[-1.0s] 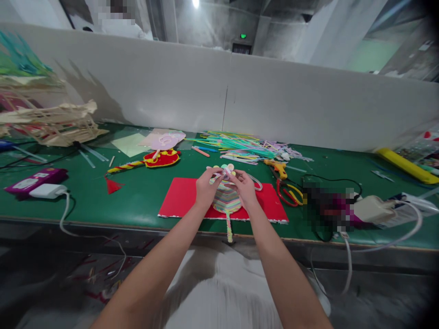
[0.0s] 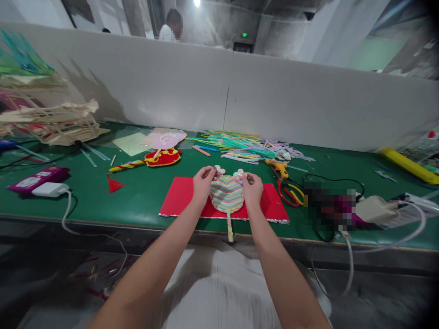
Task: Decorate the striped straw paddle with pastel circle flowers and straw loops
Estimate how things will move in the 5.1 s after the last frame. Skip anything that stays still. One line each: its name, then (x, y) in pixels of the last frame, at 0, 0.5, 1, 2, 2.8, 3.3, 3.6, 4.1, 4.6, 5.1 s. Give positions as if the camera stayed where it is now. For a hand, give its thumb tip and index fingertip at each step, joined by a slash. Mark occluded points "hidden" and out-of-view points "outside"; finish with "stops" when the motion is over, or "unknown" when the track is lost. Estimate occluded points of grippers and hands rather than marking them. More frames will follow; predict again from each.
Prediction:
white straw loop: (255, 182) (255, 182) (255, 182) (255, 182) (249, 178) (255, 167) (245, 164) (224, 165) (221, 168) (219, 167)
left hand: (215, 169)/(216, 170) (224, 175)/(224, 175) (224, 174)/(225, 174) (209, 169)/(213, 172) (210, 179)/(206, 178) (213, 182)/(214, 179) (214, 184)/(214, 181) (216, 177)/(216, 170) (218, 179)/(218, 173) (218, 179)/(219, 174)
right hand: (246, 174)/(246, 173) (229, 177)/(227, 182) (231, 176)/(228, 181) (256, 173)/(252, 175) (251, 184)/(252, 186) (260, 175)/(260, 177) (249, 172)/(248, 173) (227, 177)/(229, 174) (222, 183)/(223, 179) (221, 183)/(222, 180)

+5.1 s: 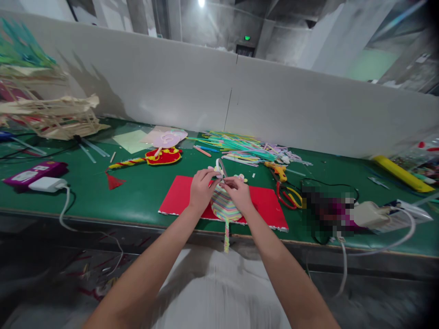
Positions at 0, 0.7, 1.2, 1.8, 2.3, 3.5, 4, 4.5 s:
left hand: (220, 180)/(220, 175) (221, 180)/(222, 176) (219, 177)/(215, 170) (220, 179)/(220, 178) (222, 180)/(221, 177) (221, 181)/(224, 183) (222, 182)/(225, 183) (215, 173)/(218, 175)
right hand: (222, 184)/(223, 181) (223, 184)/(223, 180) (227, 180)/(224, 178) (227, 181)/(225, 180) (226, 181)/(224, 181) (226, 183)/(225, 189) (227, 184)/(226, 189) (234, 179)/(230, 176)

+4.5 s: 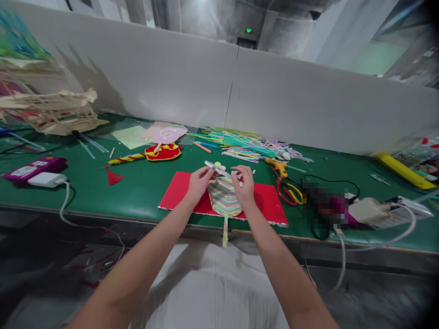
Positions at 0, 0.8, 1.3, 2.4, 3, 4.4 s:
white straw loop: (215, 168) (222, 165) (223, 165) (255, 169) stops
left hand: (215, 169)/(218, 171) (221, 177)/(221, 175) (222, 177)/(225, 175) (207, 166)/(211, 171) (211, 168)/(217, 172) (212, 178)/(210, 179)
right hand: (234, 175)/(230, 172) (226, 178)/(224, 180) (227, 177)/(224, 178) (254, 170)/(254, 172) (221, 173)/(223, 172) (220, 177)/(223, 179)

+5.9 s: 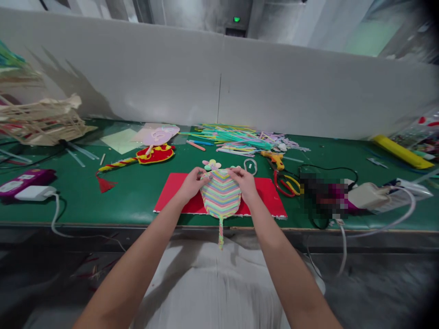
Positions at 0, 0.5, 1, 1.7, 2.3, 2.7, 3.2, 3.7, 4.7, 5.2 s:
pastel circle flower with pink center: (235, 170) (235, 170) (236, 169) (223, 177) (222, 179) (223, 183) (222, 184) (222, 184) (212, 183) (210, 182)
short white straw piece: hidden (251, 163) (250, 164) (245, 166) (244, 167) (243, 166) (243, 167) (240, 167) (238, 166) (234, 166)
left hand: (212, 177)/(207, 176) (214, 169)/(216, 168) (235, 169)/(235, 167) (221, 177)/(220, 166) (220, 172)/(221, 176) (219, 173)/(219, 174) (212, 170)/(212, 174) (209, 171)/(211, 173) (205, 181)/(212, 171) (204, 169)/(208, 173)
right hand: (230, 172)/(230, 173) (257, 165)/(255, 167) (255, 165)/(253, 168) (249, 167)/(249, 170) (248, 168)/(248, 169) (247, 167)/(248, 169) (247, 167)/(248, 170) (243, 167)/(245, 169) (241, 165)/(242, 168) (238, 165)/(239, 169)

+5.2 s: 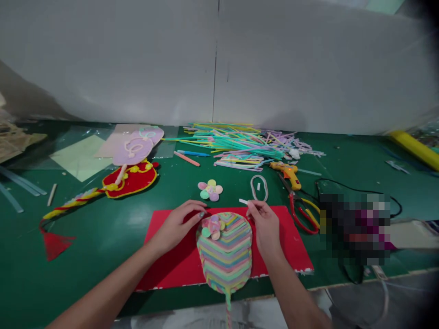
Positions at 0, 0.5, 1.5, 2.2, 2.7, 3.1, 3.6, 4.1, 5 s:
pastel circle flower with pink center: (213, 228) (213, 227) (244, 234) stops
short white straw piece: (244, 202) (246, 201) (262, 200) (255, 213) (252, 213) (236, 222) (239, 217) (245, 214) (235, 210)
left hand: (202, 214)/(209, 215) (205, 218)/(205, 225) (228, 205)/(228, 207) (201, 193)/(200, 204) (200, 194)/(195, 210) (205, 203)/(200, 212) (213, 218)/(205, 221) (213, 219)/(206, 219) (199, 204)/(200, 214)
right hand: (250, 204)/(250, 204) (252, 202)/(251, 203) (268, 203)/(265, 203) (260, 214)/(260, 215) (256, 214)/(257, 214) (243, 222)/(243, 223) (246, 218)/(246, 219) (251, 217)/(251, 216) (241, 209)/(243, 210)

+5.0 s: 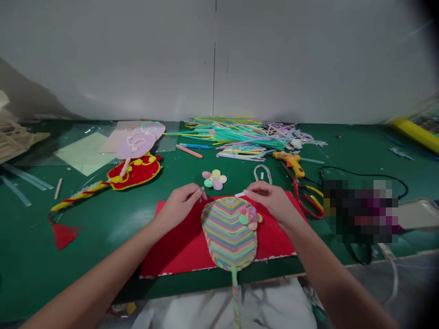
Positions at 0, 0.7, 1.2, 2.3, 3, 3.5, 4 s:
striped pastel straw paddle: (229, 232) (229, 232) (229, 232) (229, 231) (224, 207) stops
pastel circle flower with pink center: (250, 217) (250, 217) (250, 217) (250, 217) (245, 202) (242, 202) (242, 202)
short white straw piece: (240, 195) (230, 201) (231, 201) (228, 202) (228, 183) stops
left hand: (203, 190)/(205, 201) (214, 200)/(217, 196) (222, 213)/(227, 204) (223, 202)/(223, 200) (222, 182)/(223, 179) (220, 184)/(223, 185) (220, 183)/(223, 183)
right hand: (246, 193)/(248, 195) (236, 199)/(236, 203) (236, 200)/(238, 206) (235, 201)/(235, 198) (232, 181)/(232, 175) stops

